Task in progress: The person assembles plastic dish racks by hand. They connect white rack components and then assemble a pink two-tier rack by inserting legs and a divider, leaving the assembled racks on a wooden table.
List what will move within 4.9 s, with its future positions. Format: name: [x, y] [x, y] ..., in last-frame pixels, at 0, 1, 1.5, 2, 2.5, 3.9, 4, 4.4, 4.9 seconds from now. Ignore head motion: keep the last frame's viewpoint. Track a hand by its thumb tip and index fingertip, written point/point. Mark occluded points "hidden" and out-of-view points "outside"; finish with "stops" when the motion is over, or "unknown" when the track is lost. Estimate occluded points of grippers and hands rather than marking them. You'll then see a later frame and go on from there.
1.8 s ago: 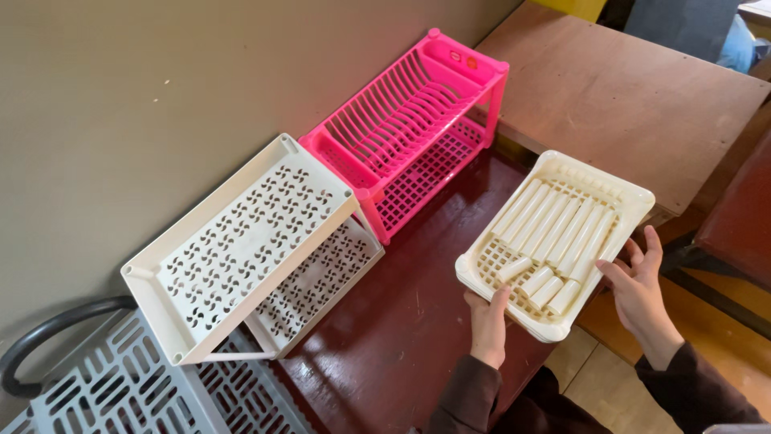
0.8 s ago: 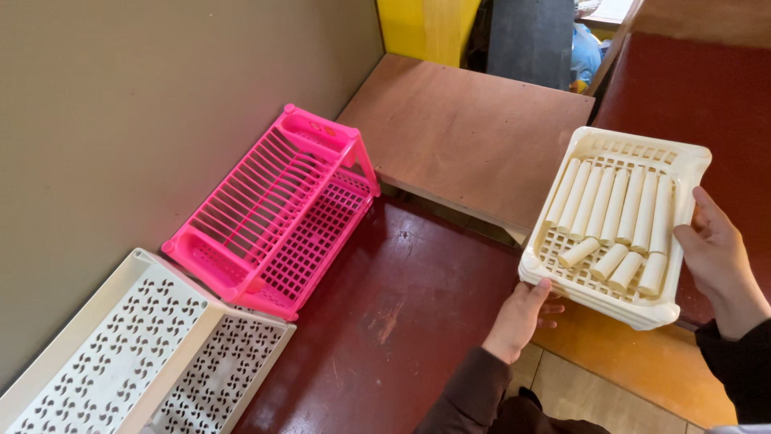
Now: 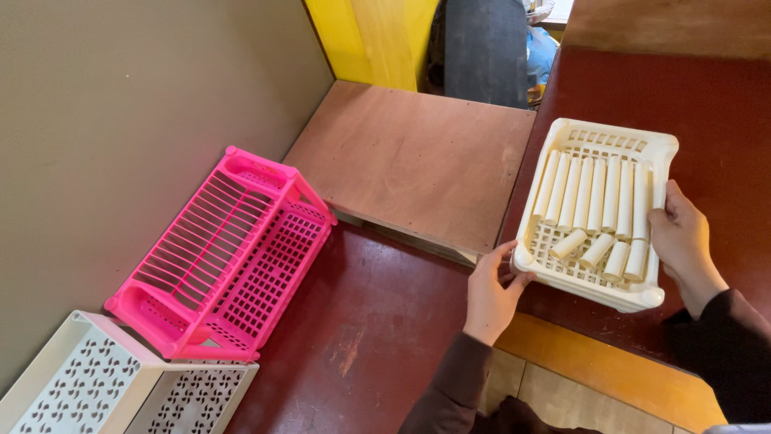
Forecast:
stack of cream trays with legs: [595, 211] [623, 155] [616, 164] [616, 164] hidden hidden hidden hidden hidden
pink two-tier dish rack: [220, 253] [220, 253] [220, 253] [220, 253] [220, 253] [213, 239] [215, 240] [239, 248] [278, 270]
small pink cap: [169, 351] [169, 351] [169, 351] [169, 351] [169, 351] [173, 349] [177, 347] [194, 368] [236, 400]
small pink cap: [292, 172] [292, 172] [292, 172] [292, 172] [292, 172] [289, 169] [292, 169] [319, 176] [361, 197]
small pink cap: [111, 304] [111, 304] [111, 304] [111, 304] [111, 304] [100, 303] [104, 303] [119, 315] [155, 342]
small pink cap: [231, 151] [231, 151] [231, 151] [231, 151] [231, 151] [218, 149] [221, 152] [244, 156] [279, 175]
left hand: [532, 273]/[516, 243] [557, 214]/[547, 183] [570, 240]/[539, 189] [449, 281]/[425, 246] [266, 341]/[217, 340] [216, 347]/[161, 360] [223, 346]/[168, 360] [239, 363]/[188, 382] [263, 388]/[241, 403]
right hand: [650, 207]/[641, 188] [670, 207]/[683, 169] [672, 194]/[684, 155] [468, 256]/[458, 223] [356, 301]/[337, 283] [259, 237]/[240, 239] [262, 236]/[243, 239] [283, 250]/[261, 252] [325, 276]/[305, 280]

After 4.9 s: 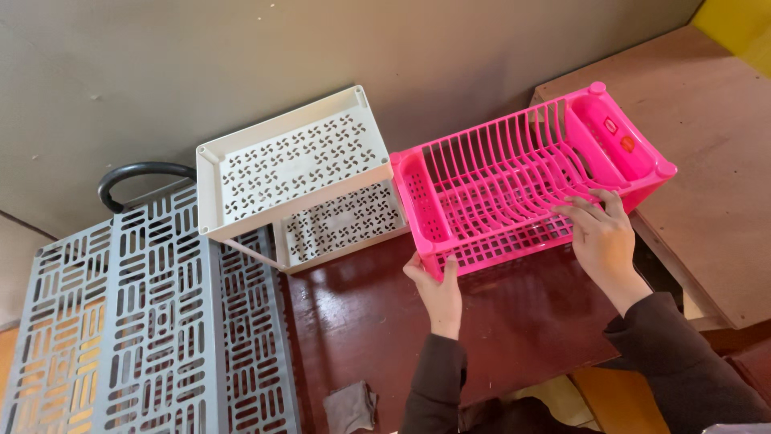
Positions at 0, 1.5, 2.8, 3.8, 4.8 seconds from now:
pink two-tier dish rack: [524, 177] [454, 262] stops
small pink cap: [425, 247] [345, 353] [347, 361] [352, 358] [344, 348]
small pink cap: [666, 170] [590, 267] hidden hidden hidden
small pink cap: [396, 158] [312, 247] stops
small pink cap: [598, 88] [522, 162] stops
left hand: [452, 257]/[425, 251] [339, 366]/[334, 359] [326, 369]/[313, 361] [317, 387]/[309, 359] [301, 374]/[303, 348]
right hand: [579, 218]/[559, 206] [481, 331]/[473, 318] [358, 368]/[339, 329] [351, 369]/[357, 350] [350, 369]/[356, 350]

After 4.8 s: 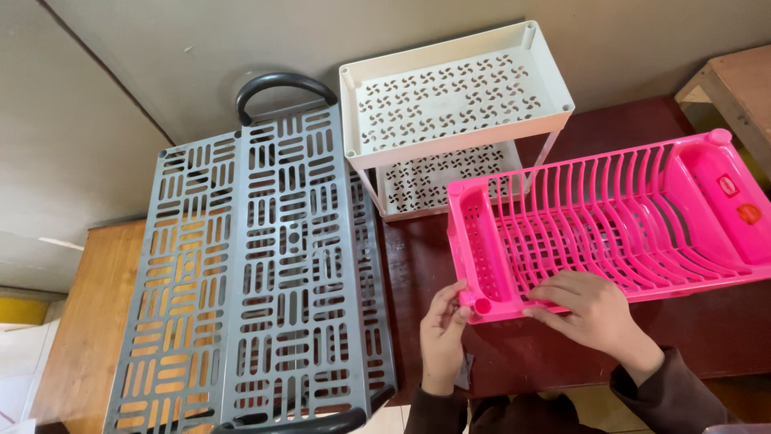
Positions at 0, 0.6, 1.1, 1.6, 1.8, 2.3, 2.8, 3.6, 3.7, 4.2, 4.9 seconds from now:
small pink cap: [466, 299] [435, 316] stops
small pink cap: hidden hidden hidden outside outside outside outside outside outside [747, 274] [534, 293]
left hand: [468, 307]/[466, 283] [440, 319]/[433, 312] [435, 312]/[431, 305] [609, 321]/[606, 299] [679, 315]/[678, 289] [720, 291]/[709, 248] [712, 289]/[708, 259] [710, 291]/[712, 259] [710, 292]/[710, 260] [760, 302]/[754, 252] [550, 300]/[541, 296]
right hand: [527, 313]/[535, 296] [525, 309]/[532, 291] [525, 309]/[530, 290] [665, 275]/[675, 264] outside outside outside outside outside [765, 284]/outside [597, 295]/[598, 278]

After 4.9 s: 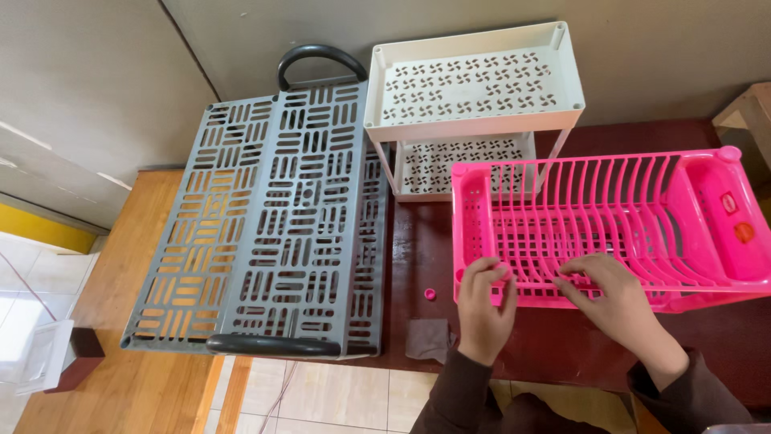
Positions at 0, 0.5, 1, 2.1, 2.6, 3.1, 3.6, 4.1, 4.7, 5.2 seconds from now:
small pink cap: [430, 294] [430, 294] [430, 294] [426, 272] [502, 245] hidden hidden hidden hidden hidden
small pink cap: [501, 272] [490, 264] hidden [522, 244] stops
left hand: [511, 279]/[503, 272] [484, 271]/[481, 260] [516, 263]/[517, 247] [420, 272]/[423, 269] [493, 244]/[497, 234] [450, 195]/[454, 181] [454, 168]/[448, 151] [460, 165]/[448, 160] [489, 217]/[495, 196] [534, 249]/[536, 220]
right hand: [561, 284]/[565, 268] [549, 270]/[551, 262] [549, 267]/[553, 260] [554, 262]/[554, 258] [553, 261]/[557, 256] [526, 256]/[533, 247] [455, 288]/[472, 245] [453, 284]/[470, 243] [520, 258]/[519, 243] [627, 245]/[628, 230]

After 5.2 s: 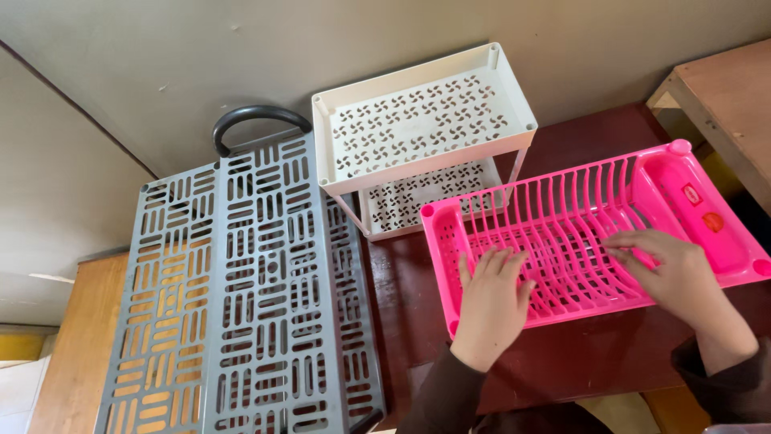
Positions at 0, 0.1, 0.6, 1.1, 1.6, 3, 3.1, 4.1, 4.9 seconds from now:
small pink cap: [681, 147] [681, 147] [699, 145] [701, 143] [698, 142] [652, 206] [612, 243] [499, 297] hidden
left hand: [531, 284]/[525, 253] [583, 300]/[566, 259] [682, 307]/[667, 271] [674, 299]/[669, 268] [673, 299]/[670, 266] [564, 301]/[557, 289] [513, 303]/[508, 292] [463, 335]/[450, 315] [460, 336]/[444, 323]
right hand: [615, 258]/[612, 242] [655, 233]/[651, 217] [696, 153]/[701, 135] [680, 151]/[693, 142] [680, 151]/[697, 145] [652, 217]/[645, 202] [617, 253]/[607, 237] [515, 333]/[510, 300] [516, 321]/[502, 305]

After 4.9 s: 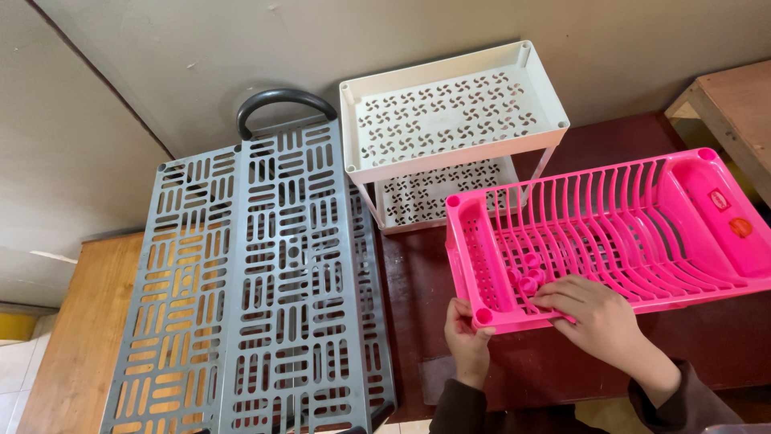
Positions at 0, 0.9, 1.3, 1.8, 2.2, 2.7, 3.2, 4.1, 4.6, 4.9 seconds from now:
pink two-tier dish rack: [606, 241] [605, 233] [612, 235] [591, 242] [581, 239] [581, 238] [581, 239] [603, 232] [606, 236] [615, 239]
small pink cap: [531, 260] [531, 260] [531, 260] [531, 260] [531, 260] [531, 260] [531, 260] [556, 263] [559, 270] [577, 276]
left hand: [492, 328]/[472, 316] [494, 315]/[482, 320] [523, 320]/[496, 304] [639, 321]/[628, 288] [679, 299]/[661, 287] [683, 299]/[665, 289] [693, 299]/[675, 283] [538, 313]/[515, 297] [473, 260]/[467, 243] [489, 265]/[479, 246]
right hand: [550, 316]/[537, 298] [559, 305]/[546, 290] [571, 317]/[566, 292] outside outside/[758, 243] outside/[735, 243] outside/[738, 244] outside [725, 256]/[770, 234] [736, 236]/[770, 206]

